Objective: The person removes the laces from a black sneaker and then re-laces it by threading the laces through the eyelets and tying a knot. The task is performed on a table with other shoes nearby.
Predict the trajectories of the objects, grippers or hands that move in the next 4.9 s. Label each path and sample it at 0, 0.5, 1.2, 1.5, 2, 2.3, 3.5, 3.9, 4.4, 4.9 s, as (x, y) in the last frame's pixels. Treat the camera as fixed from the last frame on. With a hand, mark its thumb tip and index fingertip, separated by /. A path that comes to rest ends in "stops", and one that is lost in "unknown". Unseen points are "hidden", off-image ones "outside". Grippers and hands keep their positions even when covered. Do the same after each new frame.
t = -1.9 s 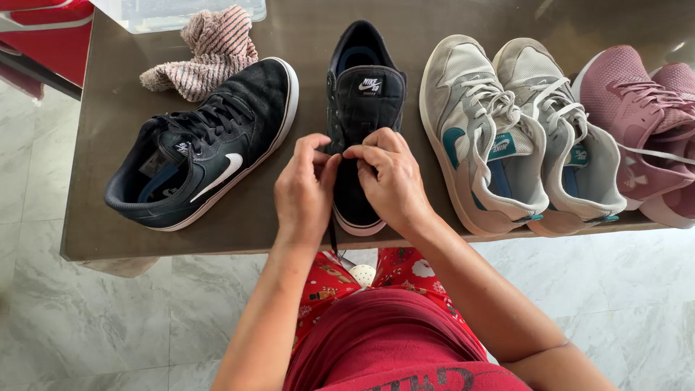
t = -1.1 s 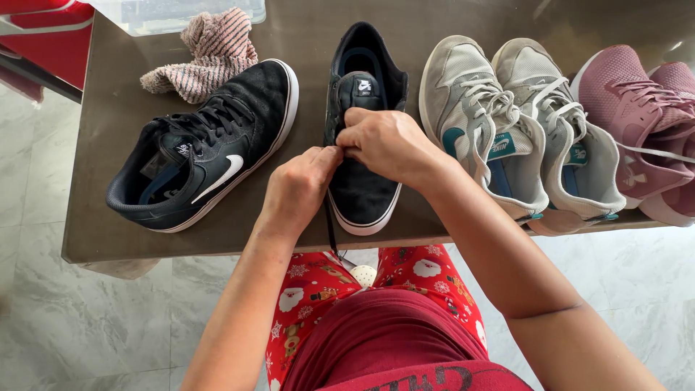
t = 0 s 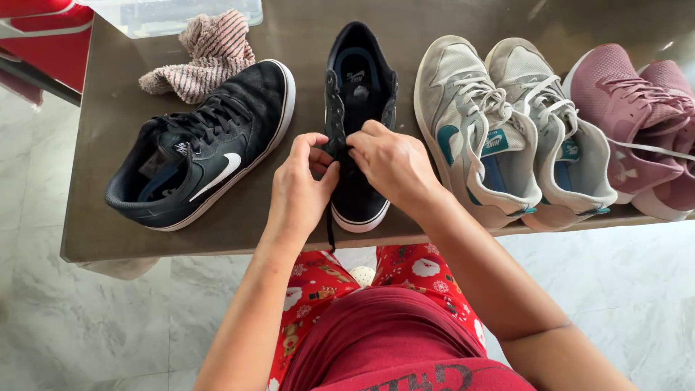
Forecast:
black shoelace: (342, 155) (388, 88) (334, 179) (330, 165) (325, 182) (319, 185) (339, 139) (397, 151) (384, 152) (392, 152)
left hand: (337, 164)/(325, 136) (347, 155)/(342, 125) (316, 191)/(319, 173) (270, 150)/(268, 134) (203, 163)/(226, 181) (164, 232)/(192, 254) (326, 149)/(339, 124) (323, 147)/(334, 128) (379, 165)/(380, 162) (368, 144)/(367, 140)
right hand: (352, 149)/(351, 141) outside (385, 248)/(374, 237) (546, 203)/(540, 186) (471, 213)/(458, 195) (461, 191)/(460, 175) (347, 141)/(353, 131) (392, 63)/(404, 54) (398, 151)/(395, 139) (398, 154)/(401, 149)

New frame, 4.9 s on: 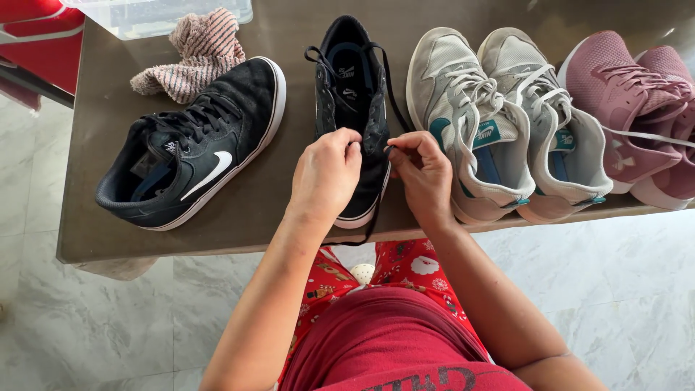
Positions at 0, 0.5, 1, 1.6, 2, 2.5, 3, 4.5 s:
black shoelace: (384, 150) (374, 152) (375, 155) (375, 156) (362, 147) (318, 151) (329, 152) (294, 125)
left hand: (358, 143)/(358, 139) (358, 148)/(362, 144) (361, 154)/(362, 146) (351, 149)/(347, 145) (345, 141)/(348, 139) (289, 158)/(271, 167) (316, 218)/(317, 224) (124, 74)/(108, 58)
right hand: (390, 152)/(392, 147) (383, 153)/(388, 151) (378, 166)/(382, 139) (374, 155)/(384, 124) (365, 125)/(372, 65) (373, 131)/(374, 79) (394, 216)/(407, 168) (375, 133)/(364, 128)

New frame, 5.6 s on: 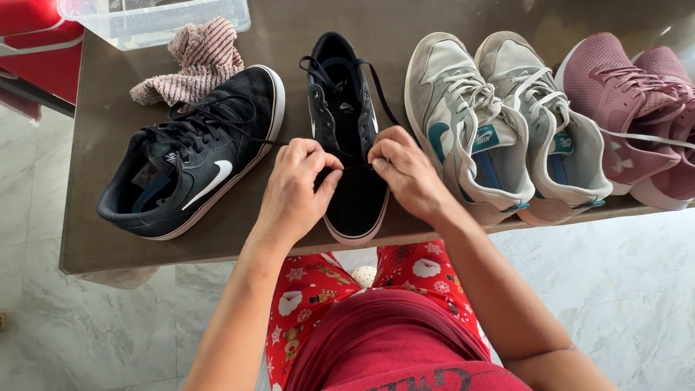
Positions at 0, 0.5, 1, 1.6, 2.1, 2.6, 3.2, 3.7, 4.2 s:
black Nike sneaker: (345, 137) (350, 134) (350, 133) (353, 134) (346, 136) (332, 141) stops
black shoelace: (354, 166) (371, 164) (367, 155) (347, 154) (352, 148) (351, 119) (356, 133) (364, 112) (451, 198)
left hand: (338, 175)/(333, 167) (365, 159)/(355, 153) (358, 151)/(355, 140) (347, 141)/(337, 134) (344, 151)/(336, 139) (331, 146)/(322, 142) (339, 151)/(328, 147) (419, 175)/(415, 162) (400, 258)/(408, 234)
right hand: (371, 161)/(371, 158) (369, 182)/(385, 164) (382, 159)/(386, 145) (359, 211)/(382, 160) (380, 157)/(376, 126) (396, 125)/(386, 128) (400, 130)/(394, 129) (437, 152)/(402, 144) (479, 224)/(464, 240)

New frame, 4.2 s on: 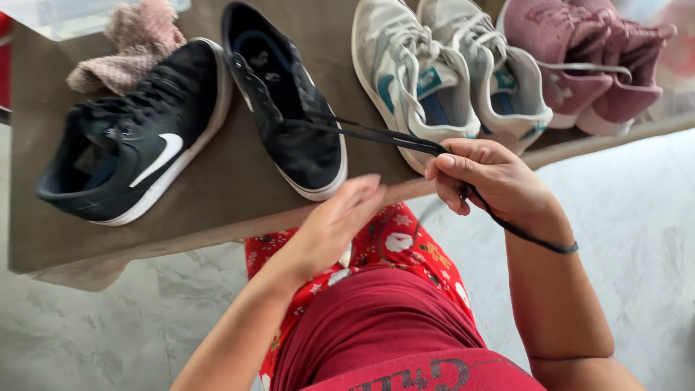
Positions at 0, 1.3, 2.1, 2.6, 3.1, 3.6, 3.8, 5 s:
black Nike sneaker: (285, 103) (285, 103) (285, 103) (285, 103) (285, 103) (285, 103) (285, 103) (304, 89)
black shoelace: (418, 144) (393, 142) (341, 190) (340, 172) (343, 194) (371, 203) (335, 177) (310, 129)
left hand: (372, 202)/(380, 182) (345, 9)/(359, 17) (358, 230)/(379, 221) (356, 191)/(372, 179) (368, 263)/(386, 260) (318, 274)/(317, 270) (320, 167)/(336, 165) (299, 68)/(295, 47)
right hand: (442, 157)/(432, 177) (440, 217)/(414, 208) (318, 147)/(312, 150) (344, 144)/(332, 135) (346, 128)/(319, 129) (388, 161)/(372, 176) (364, 210)/(355, 207) (328, 139)/(325, 128)

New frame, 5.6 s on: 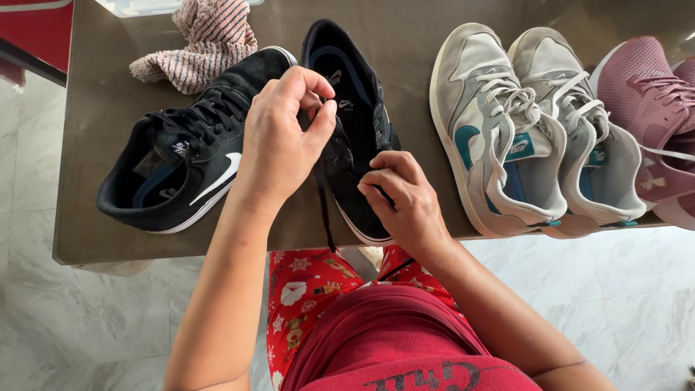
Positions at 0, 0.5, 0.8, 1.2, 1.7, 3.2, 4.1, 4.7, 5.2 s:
black shoelace: (356, 182) (354, 179) (368, 173) (377, 175) (392, 167) (345, 140) (355, 163) (351, 171) (355, 165)
left hand: (333, 108)/(327, 97) (346, 185)/(334, 151) (346, 184)/(334, 151) (343, 182)/(333, 150) (380, 139)/(384, 102) (322, 104)/(313, 97) (349, 136)/(347, 129) (339, 148)/(330, 125) (353, 151)/(348, 144)
right hand: (363, 187)/(365, 179) (366, 190)/(364, 181) (391, 174)/(388, 176) (420, 149)/(413, 135) (402, 142)/(404, 140) (393, 142)/(385, 143) (390, 148)/(369, 131) (357, 184)/(362, 175) (390, 135)/(362, 126)

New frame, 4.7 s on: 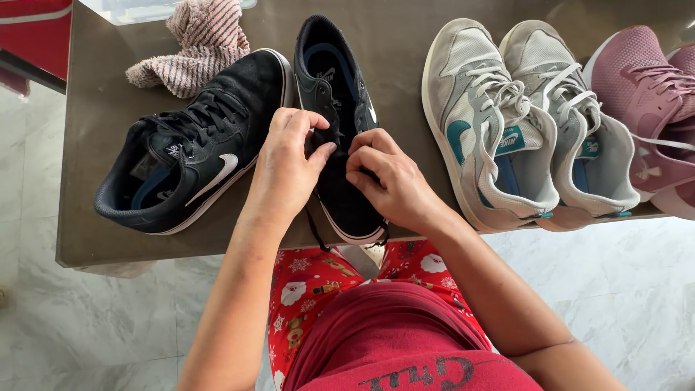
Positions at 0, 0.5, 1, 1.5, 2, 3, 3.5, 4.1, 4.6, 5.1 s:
black shoelace: (342, 168) (346, 163) (342, 162) (347, 184) (343, 208) (364, 205) (354, 227) (367, 212) (340, 180) (345, 168)
left hand: (332, 146)/(322, 124) (346, 150)/(340, 142) (337, 147)/(329, 134) (323, 150)/(303, 149) (354, 247)/(346, 247) (357, 178)/(371, 158) (362, 226)/(375, 217) (350, 206)/(372, 187) (310, 187)/(302, 187) (289, 180)/(280, 175)
right hand: (350, 182)/(355, 173) (382, 132)/(354, 124) (381, 138)/(369, 140) (351, 180)/(345, 193) (340, 203)/(344, 219) (369, 263)/(361, 263) (408, 245)/(396, 239) (370, 198)/(371, 189) (395, 129)/(387, 134) (412, 133)/(412, 128)

